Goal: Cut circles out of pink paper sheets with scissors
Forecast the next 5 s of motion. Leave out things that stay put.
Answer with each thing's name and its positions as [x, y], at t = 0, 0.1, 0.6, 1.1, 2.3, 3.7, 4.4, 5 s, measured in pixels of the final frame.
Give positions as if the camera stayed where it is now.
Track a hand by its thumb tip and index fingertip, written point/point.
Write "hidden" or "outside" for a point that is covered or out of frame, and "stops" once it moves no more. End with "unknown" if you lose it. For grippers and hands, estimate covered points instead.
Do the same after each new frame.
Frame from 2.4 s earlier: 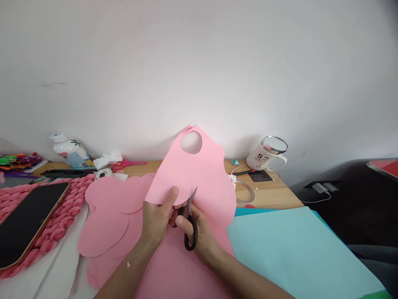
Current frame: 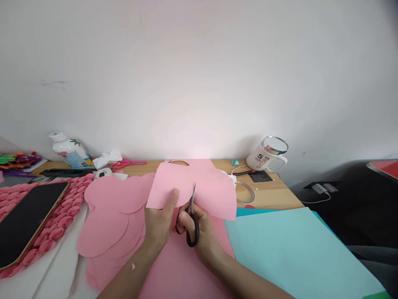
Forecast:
left hand: [180, 189]/[174, 199] [180, 189]/[174, 199] [178, 189]/[173, 198] [181, 191]/[179, 198] [177, 191]/[176, 194] [183, 195]/[178, 204] [179, 192]/[175, 191] [186, 197]/[185, 207]
right hand: [179, 212]/[183, 226] [179, 212]/[183, 226] [179, 211]/[184, 226] [178, 213]/[183, 229] [179, 211]/[184, 220] [176, 217]/[178, 219] [176, 217]/[183, 228] [175, 217]/[179, 223]

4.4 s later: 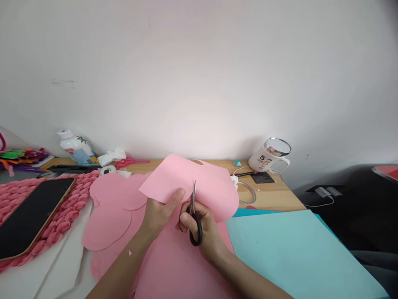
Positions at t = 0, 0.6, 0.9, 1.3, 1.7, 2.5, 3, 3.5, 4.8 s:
left hand: [182, 190]/[178, 189] [189, 195]/[188, 205] [190, 198]/[189, 199] [190, 198]/[187, 213] [191, 199]/[187, 213] [187, 195]/[186, 213] [187, 194]/[184, 208] [186, 195]/[185, 197] [182, 193]/[181, 191]
right hand: [179, 214]/[185, 224] [178, 214]/[182, 220] [178, 217]/[183, 215] [180, 216]/[183, 218] [181, 212]/[185, 220] [181, 215]/[186, 224] [178, 216]/[185, 223] [178, 219]/[182, 218] [175, 219]/[185, 221]

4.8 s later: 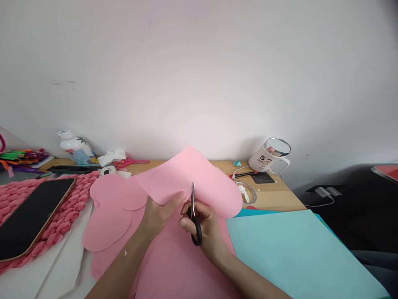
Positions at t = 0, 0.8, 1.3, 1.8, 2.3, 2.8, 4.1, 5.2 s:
black-handled scissors: [193, 213] [194, 209] [194, 210] [194, 211] [198, 210] [195, 208] [196, 205] [192, 211]
pink paper sheet with round cutout: [193, 179] [205, 178] [200, 179] [201, 180] [213, 179] [227, 185] [209, 179] [209, 182]
left hand: [183, 193]/[182, 191] [185, 192]/[183, 193] [184, 192]/[181, 200] [183, 191]/[180, 194] [184, 192]/[190, 194] [182, 190]/[174, 210] [182, 192]/[179, 212] [182, 190]/[175, 207]
right hand: [176, 219]/[185, 221] [179, 213]/[182, 211] [179, 214]/[183, 213] [181, 214]/[185, 218] [180, 210]/[190, 212] [183, 209]/[183, 212] [184, 209]/[183, 212] [179, 215]/[183, 219]

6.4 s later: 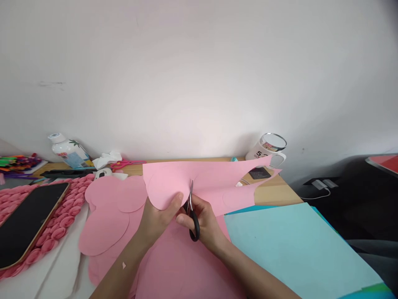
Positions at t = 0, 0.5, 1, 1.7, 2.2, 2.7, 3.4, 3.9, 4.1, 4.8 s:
left hand: [181, 193]/[179, 189] [180, 193]/[179, 190] [182, 194]/[181, 200] [182, 196]/[179, 200] [180, 195]/[173, 203] [179, 194]/[171, 211] [185, 196]/[182, 196] [182, 197]/[176, 206] [182, 196]/[179, 206] [182, 193]/[176, 212]
right hand: [174, 222]/[182, 215] [176, 215]/[182, 219] stops

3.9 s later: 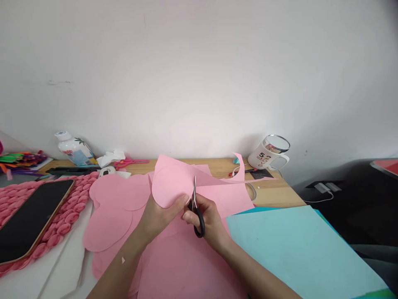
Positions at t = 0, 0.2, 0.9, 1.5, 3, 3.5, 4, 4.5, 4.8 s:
left hand: [186, 195]/[180, 205] [186, 195]/[182, 204] [186, 192]/[180, 210] [188, 196]/[186, 196] [183, 194]/[177, 214] [187, 195]/[187, 191] [187, 196]/[184, 201] [188, 195]/[182, 211] [184, 194]/[178, 211]

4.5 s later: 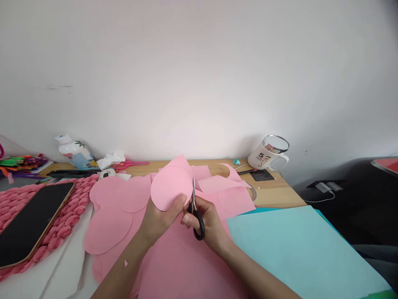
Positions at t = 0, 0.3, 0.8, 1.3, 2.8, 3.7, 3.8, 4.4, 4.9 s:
left hand: [187, 196]/[182, 212] [184, 195]/[177, 212] [183, 194]/[175, 209] [189, 195]/[186, 196] [184, 195]/[177, 211] [188, 196]/[183, 206] [187, 196]/[180, 209] [187, 195]/[181, 212] [187, 197]/[185, 201]

